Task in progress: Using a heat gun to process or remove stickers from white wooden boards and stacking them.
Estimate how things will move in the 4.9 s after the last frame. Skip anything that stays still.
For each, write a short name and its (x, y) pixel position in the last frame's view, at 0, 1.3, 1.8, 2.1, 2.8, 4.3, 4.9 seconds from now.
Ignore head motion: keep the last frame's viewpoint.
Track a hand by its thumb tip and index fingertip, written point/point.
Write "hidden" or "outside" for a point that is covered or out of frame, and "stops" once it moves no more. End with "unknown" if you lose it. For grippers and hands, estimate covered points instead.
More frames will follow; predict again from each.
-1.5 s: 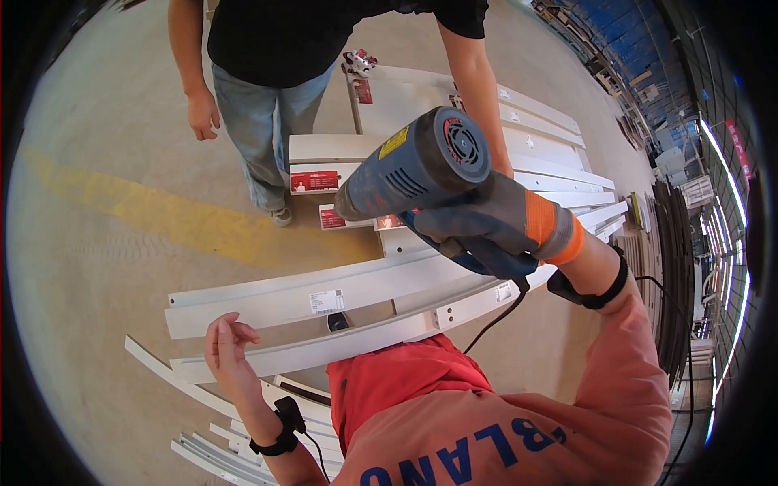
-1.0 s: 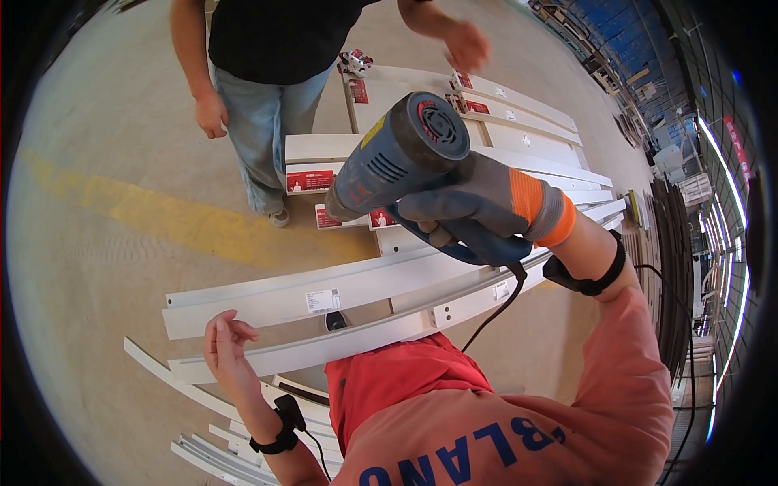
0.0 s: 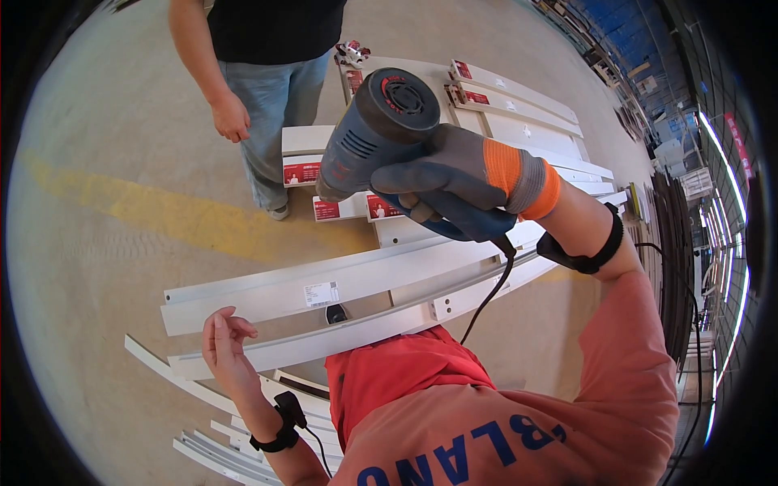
blue heat gun: (379, 137) (541, 167) (557, 174) (547, 168) (561, 168) (566, 177) (561, 169)
left hand: (215, 318)/(231, 309) (368, 222)/(375, 180) (402, 215)/(404, 174) (333, 265)/(312, 235) (371, 262)/(356, 237) (375, 217)/(373, 199) (359, 238)/(353, 215)
right hand: (389, 180)/(386, 186) (555, 212)/(548, 208) (566, 209)/(559, 209) (558, 202)/(550, 206) (575, 220)/(566, 201) (575, 212)/(563, 208) (573, 202)/(556, 195)

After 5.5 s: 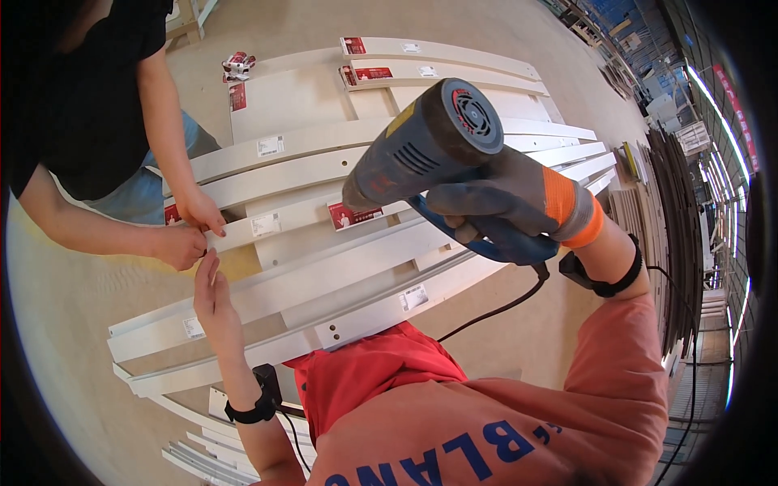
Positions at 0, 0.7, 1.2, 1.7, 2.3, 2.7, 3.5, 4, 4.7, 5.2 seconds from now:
blue heat gun: (428, 148) (475, 143) (425, 135) (427, 145) (458, 141) (466, 157) (431, 162) (530, 74) (432, 13) (436, 13)
long white board with red sticker: (374, 213) (374, 213) (374, 213) (374, 213) (374, 213) (375, 196) (394, 189) stops
left hand: (218, 277)/(211, 252) (211, 294)/(206, 271) (232, 278)/(226, 253) (230, 279)/(223, 255) (309, 245)/(290, 200) (338, 237)/(331, 188) (194, 251)/(179, 222) (160, 311)/(150, 296) (199, 323)/(202, 314) (251, 319)/(252, 308)
right hand: (443, 199)/(443, 206) (505, 208)/(482, 193) (442, 186)/(439, 195) (445, 198)/(427, 187) (475, 192)/(463, 187) (478, 203)/(471, 203) (459, 213)/(443, 203) (538, 102)/(527, 104) (427, 16)/(426, 28) (432, 25)/(433, 32)

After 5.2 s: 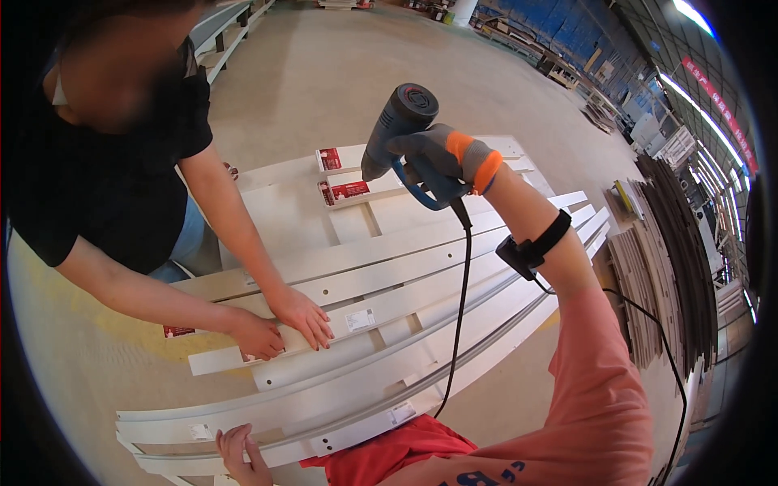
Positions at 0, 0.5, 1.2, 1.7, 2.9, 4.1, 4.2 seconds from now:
left hand: (249, 437)/(249, 427) (290, 418)/(290, 406) (294, 420)/(297, 412) (296, 418)/(299, 410) (304, 414)/(305, 405) (297, 423)/(301, 415) (297, 424)/(301, 415)

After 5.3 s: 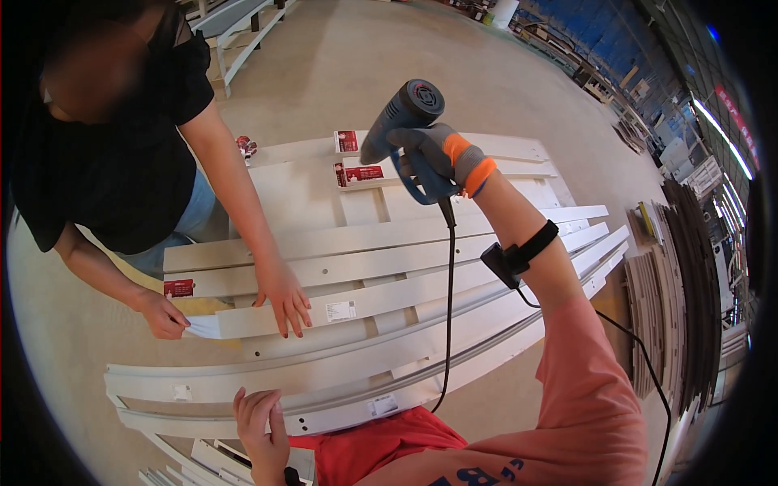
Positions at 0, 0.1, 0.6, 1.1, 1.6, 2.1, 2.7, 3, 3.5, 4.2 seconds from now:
blue heat gun: (402, 124) (406, 124) (407, 130) (412, 134) (254, 228) (139, 274) (175, 288) (167, 307) (167, 296) (166, 298)
left hand: (272, 406)/(277, 397) (271, 406)/(276, 397) (277, 406)/(280, 397) (270, 410)/(273, 401) (154, 367)/(154, 361) (108, 351)/(111, 344) (148, 259)/(155, 247) (222, 205)/(249, 195) (161, 286)/(166, 284) (179, 283)/(187, 290)
right hand: (395, 137)/(399, 146) (396, 140)/(402, 148) (400, 147)/(407, 156) (410, 144)/(413, 156) (269, 262)/(281, 248) (139, 311)/(153, 297) (168, 326)/(181, 324) (157, 336)/(174, 332) (152, 329)/(174, 325) (155, 335)/(170, 319)

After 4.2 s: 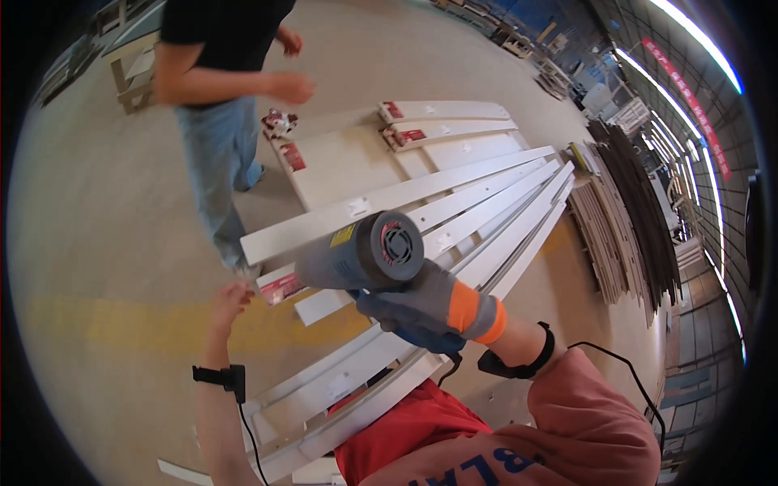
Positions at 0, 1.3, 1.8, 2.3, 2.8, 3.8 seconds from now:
blue heat gun: (362, 258) (311, 256) (312, 244) (303, 251) (326, 262) (350, 254)
left hand: (242, 282)/(248, 289) (161, 321)/(166, 319) (163, 322)/(168, 319) (155, 332)/(158, 328) (167, 340)/(170, 336) (195, 320)/(195, 312)
right hand: (368, 305)/(361, 283) (335, 312)/(337, 303) (332, 298)/(354, 304) (326, 312)/(320, 297) (338, 317)/(340, 303) (353, 302)/(357, 295)

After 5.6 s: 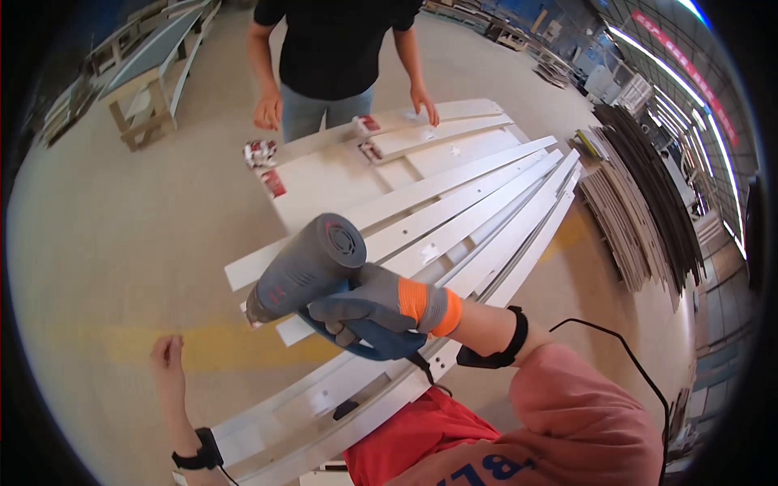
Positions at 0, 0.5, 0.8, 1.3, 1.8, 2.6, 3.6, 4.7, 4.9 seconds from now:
blue heat gun: (310, 267) (482, 198) (506, 164) (555, 176) (563, 141) (591, 114) (495, 80) (489, 83) (483, 82)
wide white board with red sticker: hidden hidden hidden hidden (457, 124) (447, 127) (457, 120) (496, 97) (496, 97)
left hand: (175, 339)/(179, 341) (297, 270)/(297, 273) (337, 233)/(335, 233) (379, 188)/(377, 189) (431, 193)/(419, 173) (361, 141)/(348, 134) (405, 152)/(401, 159) (410, 199)/(388, 174) (390, 196)/(368, 169)
right hand: (323, 307)/(318, 304) (503, 223)/(483, 224) (527, 182)/(509, 183) (580, 183)/(563, 184) (588, 148)/(572, 148) (599, 121)/(593, 124) (508, 95)/(504, 100) (500, 100)/(493, 105) (494, 96)/(485, 100)

